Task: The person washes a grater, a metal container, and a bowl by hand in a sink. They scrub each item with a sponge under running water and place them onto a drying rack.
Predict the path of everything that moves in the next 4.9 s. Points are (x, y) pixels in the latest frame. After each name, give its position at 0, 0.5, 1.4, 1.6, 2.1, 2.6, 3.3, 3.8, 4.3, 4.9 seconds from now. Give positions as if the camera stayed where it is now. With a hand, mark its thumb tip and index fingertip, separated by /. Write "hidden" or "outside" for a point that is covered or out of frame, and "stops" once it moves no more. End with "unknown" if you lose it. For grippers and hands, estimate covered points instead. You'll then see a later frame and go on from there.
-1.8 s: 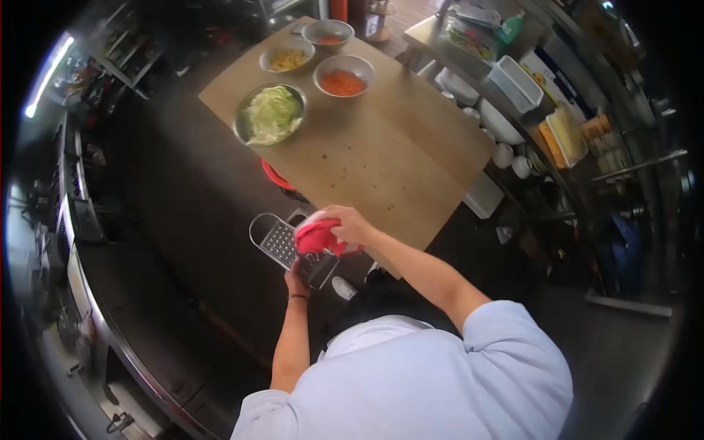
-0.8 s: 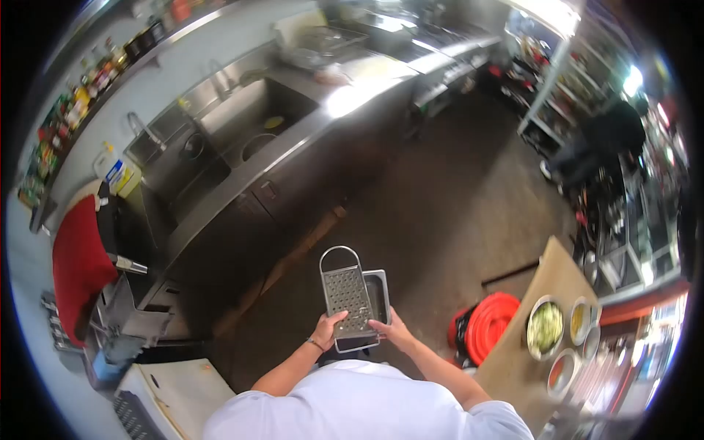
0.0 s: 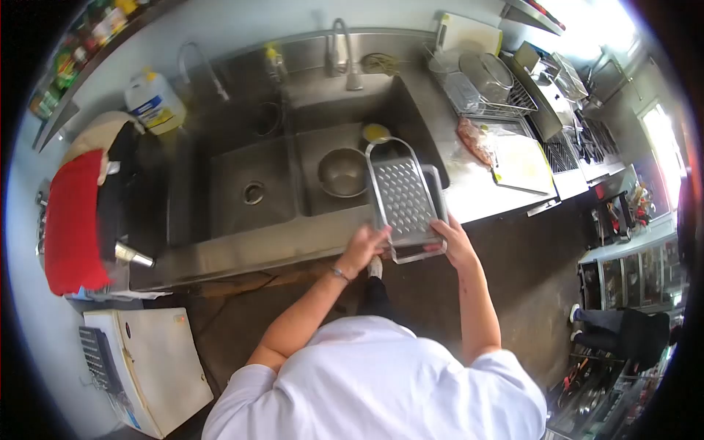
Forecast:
flat metal grater: (403, 200) (346, 174) stops
rectangular metal container: (432, 203) (363, 174) (350, 175) stops
clear plastic container: (461, 91) (461, 91) (461, 91) (461, 91) (475, 67) (458, 47) (453, 51) stops
clear plastic lid: hidden hidden hidden hidden hidden (478, 85) (455, 85) (480, 36) hidden hidden
left hand: (381, 230)/(379, 226) (339, 190)/(339, 193) (331, 191)/(328, 188) (332, 189)/(328, 188) (331, 187)/(329, 187) (329, 189)/(327, 190) (329, 188)/(327, 188) (330, 188)/(328, 187) (329, 191)/(326, 190) (326, 192)/(324, 191)
right hand: (432, 221)/(429, 208) (366, 172)/(366, 173) (462, 91)/(472, 83) (465, 81)/(472, 76) (473, 67)/(488, 64) (453, 64)/(452, 64) (462, 94)/(462, 93) (491, 43)/(491, 36) (515, 178)/(525, 178) (493, 172)/(519, 170)

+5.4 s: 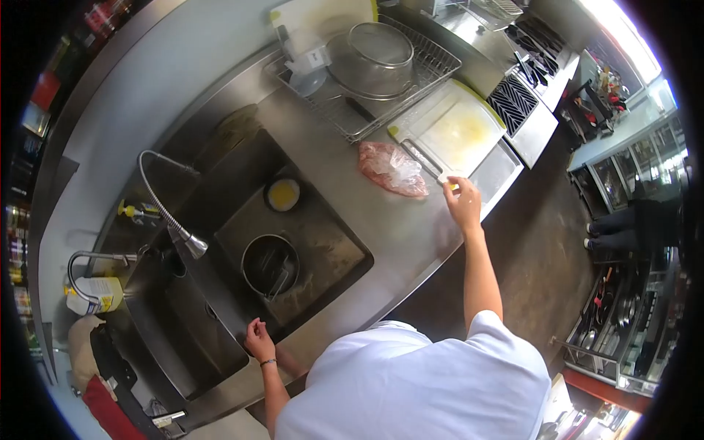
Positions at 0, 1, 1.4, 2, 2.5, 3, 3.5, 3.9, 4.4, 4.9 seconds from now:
flat metal grater: (272, 268) (272, 268) (272, 268) (272, 268) (272, 268) (272, 268) (273, 274) (263, 262) (257, 253) (251, 259)
plastic bag of raw meat: (392, 169) (399, 163) (454, 129) (431, 140) stops
left hand: (258, 322)/(258, 319) (257, 324)/(256, 321) (256, 323)/(255, 320) (257, 324)/(255, 321) (253, 321)/(252, 319) (216, 233)/(221, 235) (276, 278)/(269, 275) (236, 268)/(236, 261) (227, 253)/(224, 246) (218, 276)/(227, 267)
right hand: (441, 187)/(447, 179) (413, 146)/(412, 141) (467, 100)/(465, 96) (256, 251)/(250, 244) (210, 218)/(209, 215) (236, 250)/(235, 253) (209, 265)/(221, 270) (243, 240)/(238, 234) (258, 251)/(256, 240) (269, 243)/(260, 230)

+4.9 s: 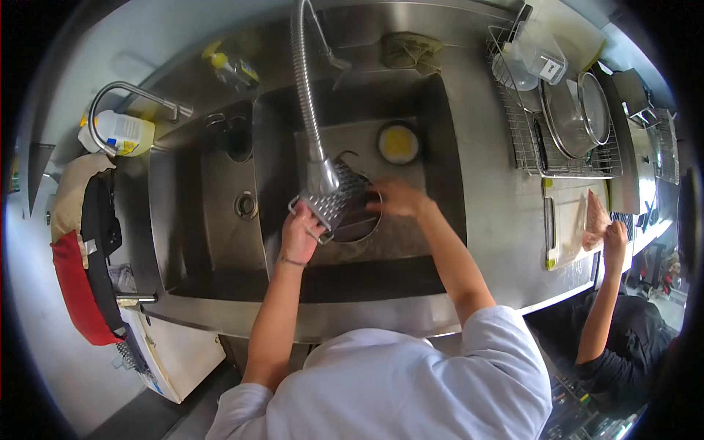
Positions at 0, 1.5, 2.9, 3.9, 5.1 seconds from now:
flat metal grater: (334, 194) (355, 190) (351, 195) (337, 221) (348, 188)
yellow and green sponge: (398, 143) (364, 197) (329, 220) (397, 178) (339, 221)
left hand: (300, 203)/(313, 195) (351, 224)/(351, 208) (305, 221)/(330, 216) (278, 233)/(305, 229) (304, 202)/(328, 202)
right hand: (373, 196)/(370, 175) (365, 179)/(356, 182) (337, 213)/(339, 193) (387, 163)/(383, 170) (344, 217)/(335, 194)

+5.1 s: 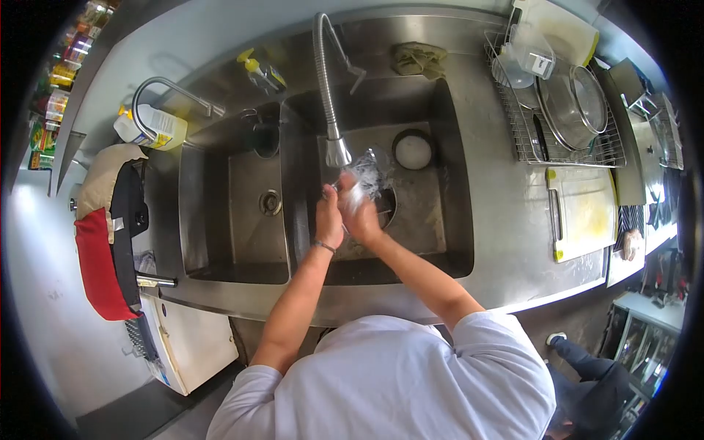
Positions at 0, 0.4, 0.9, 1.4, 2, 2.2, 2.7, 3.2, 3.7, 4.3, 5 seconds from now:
flat metal grater: (363, 178) (371, 170) (385, 185) (357, 188) (359, 163) (344, 176) (339, 187) (364, 177) (355, 205) (370, 211) (372, 199)
yellow and green sponge: (352, 196) (368, 203) (362, 185) (396, 185) (417, 155) stops
left hand: (323, 185)/(344, 189) (311, 173)/(324, 172) (345, 172)/(355, 173) (309, 186)/(325, 190) (309, 177)/(324, 177) (296, 187)/(310, 186) (291, 206)/(301, 206) (345, 184)/(357, 185) (329, 193)/(338, 192) (352, 182)/(345, 172) (371, 167)/(376, 152)
right hand: (357, 198)/(350, 180) (366, 208)/(353, 192) (350, 175)/(355, 159) (402, 164)/(399, 164) (432, 155)/(434, 155) (409, 162)/(409, 162) (387, 160)/(371, 151) (360, 224)/(356, 203) (337, 191)/(334, 167) (372, 178)/(371, 190) (392, 162)/(388, 177)

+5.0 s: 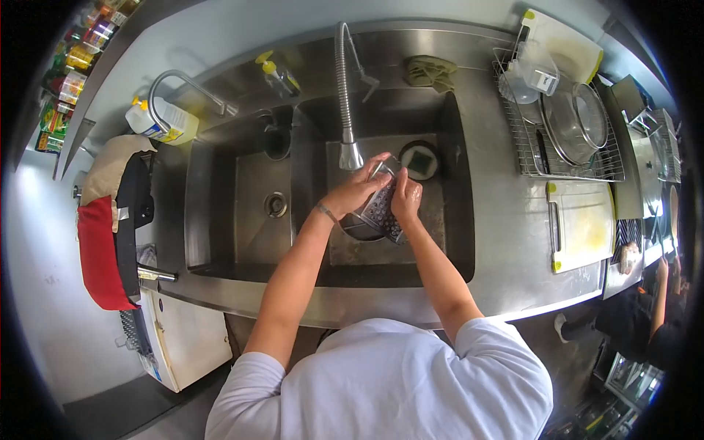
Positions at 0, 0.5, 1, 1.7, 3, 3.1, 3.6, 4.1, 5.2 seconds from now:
flat metal grater: (380, 203) (358, 195) (339, 201) (391, 170) (378, 199) (381, 201) (398, 181) (584, 114) (550, 121)
rectangular metal container: (377, 214) (377, 214) (377, 214) (377, 214) (377, 214) (377, 214) (377, 214) (377, 214) (362, 198)
left hand: (381, 172)/(386, 158) (317, 179)/(339, 180) (292, 197)/(318, 192) (372, 178)/(365, 178) (365, 178)/(360, 187) (371, 177)/(367, 179) (353, 193)/(360, 196) (362, 228)/(362, 226) (355, 217)/(365, 224)
right hand: (400, 169)/(395, 184) (347, 202)/(351, 177) (353, 197)/(365, 172) (415, 169)/(437, 163) (390, 194)/(386, 194) (396, 193)/(390, 193) (422, 213)/(429, 217) (582, 132)/(589, 136) (366, 237)/(365, 227)

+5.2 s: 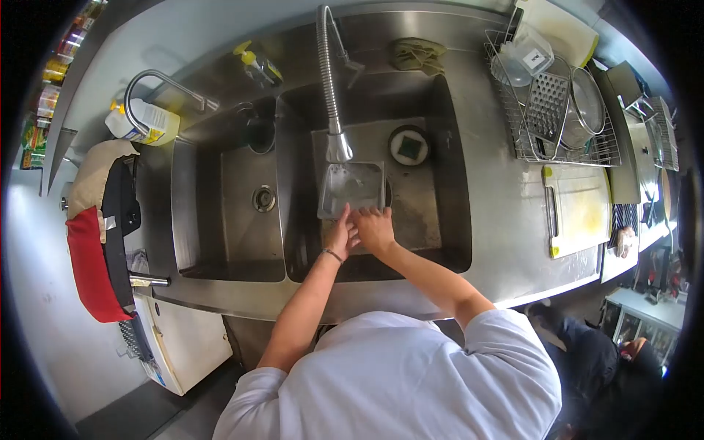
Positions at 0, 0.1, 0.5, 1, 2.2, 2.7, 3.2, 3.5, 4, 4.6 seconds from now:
rectangular metal container: (352, 189) (349, 188) (372, 188) (358, 190) (357, 206) (346, 198) (346, 205) (350, 200) (340, 185) (332, 189)
yellow and green sponge: (409, 147) (409, 147) (408, 144) (411, 140) (345, 203) (346, 220) (381, 176) (357, 182) (354, 198) (350, 197)
left hand: (346, 208)/(357, 215) (338, 204)/(349, 209) (352, 187)/(346, 171) (335, 198)/(333, 184) (326, 196)/(330, 202) (311, 183)/(326, 193) (305, 186)/(324, 192) (321, 187)/(330, 198) (313, 189)/(328, 187) (303, 195)/(322, 188)
right hand: (359, 228)/(357, 218) (354, 231)/(351, 219) (404, 148)/(407, 137) (406, 145)/(412, 136) (346, 221)/(336, 199) (355, 226)/(336, 210) (372, 172)/(374, 162) (341, 205)/(337, 194) (342, 210)/(348, 186) (344, 217)/(341, 201)

